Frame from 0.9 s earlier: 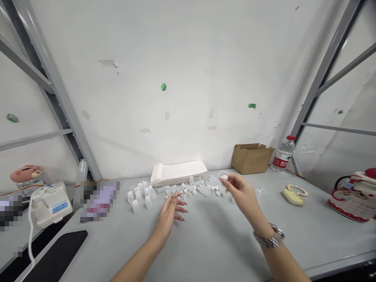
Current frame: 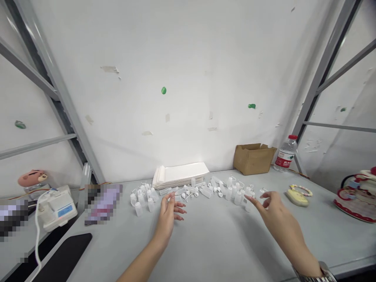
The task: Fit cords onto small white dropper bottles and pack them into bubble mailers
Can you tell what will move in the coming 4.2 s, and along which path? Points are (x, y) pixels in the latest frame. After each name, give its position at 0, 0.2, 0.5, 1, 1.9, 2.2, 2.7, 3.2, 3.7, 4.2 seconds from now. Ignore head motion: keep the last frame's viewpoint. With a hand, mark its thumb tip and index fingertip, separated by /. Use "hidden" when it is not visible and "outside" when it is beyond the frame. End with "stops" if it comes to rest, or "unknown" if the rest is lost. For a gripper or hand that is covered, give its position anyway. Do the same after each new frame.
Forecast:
thin white cord with loop: hidden hidden hidden hidden (194, 192) (193, 194) (191, 198) (185, 204) (178, 202) (177, 198)
thin white cord with loop: hidden hidden hidden hidden hidden (191, 200) (197, 221) stops
left hand: (174, 193)/(175, 194) (172, 192)/(172, 193) (173, 191)/(171, 191) (174, 193)/(172, 193) (180, 196)/(180, 196) (188, 204)/(184, 197) (191, 205)/(188, 199) (185, 202)/(186, 203) (178, 200)/(180, 198) (177, 198)/(178, 196)
right hand: (249, 196)/(260, 198) (219, 196)/(223, 198) (203, 192)/(200, 191) (194, 197)/(190, 195) (197, 189)/(197, 193) (200, 183)/(200, 188) (197, 187)/(197, 193) (204, 189)/(203, 188) (213, 195)/(209, 191) (208, 193)/(207, 192)

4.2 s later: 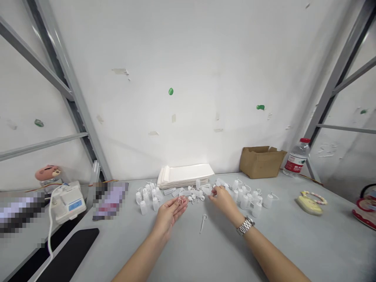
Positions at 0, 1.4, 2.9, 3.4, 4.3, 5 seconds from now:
small translucent dropper bottle: (212, 193) (189, 202) (189, 203) (190, 199) (190, 203) (183, 198)
thin white cord with loop: (182, 200) (181, 193) (185, 189) (189, 186) (186, 188) (186, 184)
left hand: (181, 199)/(183, 197) (182, 196)/(184, 194) (184, 196)/(188, 196) (183, 193)/(189, 192) (186, 198)/(187, 196) (188, 198)/(187, 190)
right hand: (213, 196)/(212, 194) (191, 205)/(194, 206) (189, 209)/(193, 211) (195, 200)/(193, 205) (190, 206)/(191, 206) (199, 193)/(197, 195)

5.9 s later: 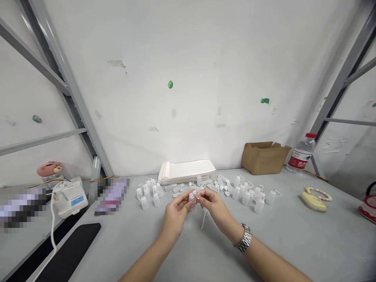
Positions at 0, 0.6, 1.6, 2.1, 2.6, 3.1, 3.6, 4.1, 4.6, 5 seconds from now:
small translucent dropper bottle: (192, 198) (192, 203) (191, 208) (192, 208) (192, 209) (190, 208) stops
left hand: (195, 200)/(194, 191) (196, 201)/(193, 195) (196, 199)/(192, 195) (197, 201)/(193, 197) (196, 202)/(191, 198) (195, 200)/(190, 196) (197, 204)/(192, 199) (197, 203)/(191, 198) stops
right hand: (195, 196)/(197, 200) (204, 192)/(198, 194) (200, 197)/(194, 196) (201, 194)/(196, 199) (200, 197)/(195, 200) (199, 195)/(195, 197) (198, 195)/(196, 200) (198, 194)/(196, 199) (197, 197)/(192, 202) (196, 198)/(191, 202)

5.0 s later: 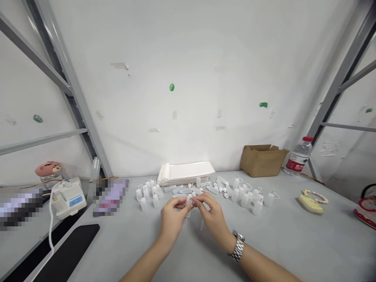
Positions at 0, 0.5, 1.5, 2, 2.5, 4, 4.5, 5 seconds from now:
right hand: (196, 199)/(191, 203) (196, 200)/(192, 205) (198, 199)/(191, 199) (197, 201)/(190, 199) (199, 201)/(190, 200) (200, 196)/(195, 195) stops

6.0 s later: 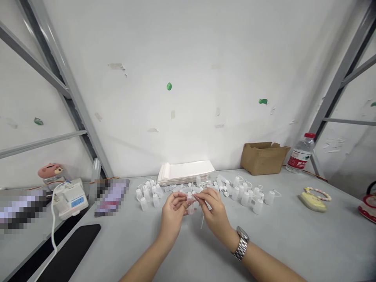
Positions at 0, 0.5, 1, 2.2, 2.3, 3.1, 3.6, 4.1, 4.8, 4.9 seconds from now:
small translucent dropper bottle: (190, 206) (186, 201) (180, 199) (184, 200) (183, 200) (191, 204) (190, 205) (192, 205) (189, 206) (187, 205)
thin white cord with loop: (194, 197) (186, 191) (181, 186) (183, 186) (183, 185) (194, 196) (193, 197) (192, 197) stops
small white bottle cap: hidden hidden (202, 195) (200, 198) (200, 198) (195, 199) (197, 200) (197, 202) (195, 201) (195, 199)
left hand: (191, 199)/(184, 197) (188, 195)/(181, 188) (178, 191)/(176, 188) (190, 198)/(186, 194) (189, 197)/(187, 195) (197, 202)/(199, 202) (199, 206)/(199, 209) (195, 206)/(197, 195) (192, 207)/(190, 188) (191, 205)/(189, 187)
right hand: (200, 197)/(193, 197) (206, 186)/(202, 183) (207, 196)/(201, 195) (200, 199)/(200, 197) (200, 199)/(199, 197) (195, 197)/(191, 197) (197, 201)/(195, 199) (197, 201)/(197, 203) (195, 198)/(195, 197) (195, 200)/(194, 196)

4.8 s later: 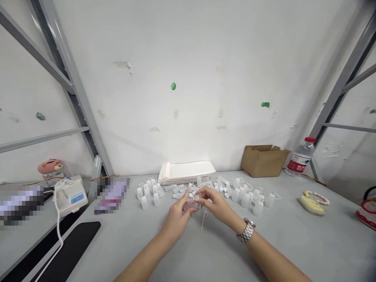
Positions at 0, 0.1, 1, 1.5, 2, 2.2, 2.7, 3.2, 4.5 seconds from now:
small translucent dropper bottle: (190, 206) (188, 205) (191, 206) (192, 204) (190, 205) (189, 202) (197, 208) (200, 211) (192, 205)
thin white cord with loop: (192, 196) (191, 196) (195, 197) (198, 198) (196, 197) (197, 192) (202, 192) stops
left hand: (193, 207)/(191, 188) (192, 205)/(190, 187) (192, 208)/(192, 191) (197, 201)/(189, 186) (191, 205)/(191, 188) (194, 200)/(186, 188) (199, 203)/(198, 198) (201, 207)/(202, 202) (192, 200)/(196, 198)
right hand: (197, 198)/(196, 197) (197, 200)/(195, 196) (198, 195)/(201, 206) (200, 198)/(197, 197) (195, 195)/(200, 203) (203, 188)/(200, 195) (203, 191)/(199, 187) (203, 191)/(201, 191) (207, 187)/(205, 186)

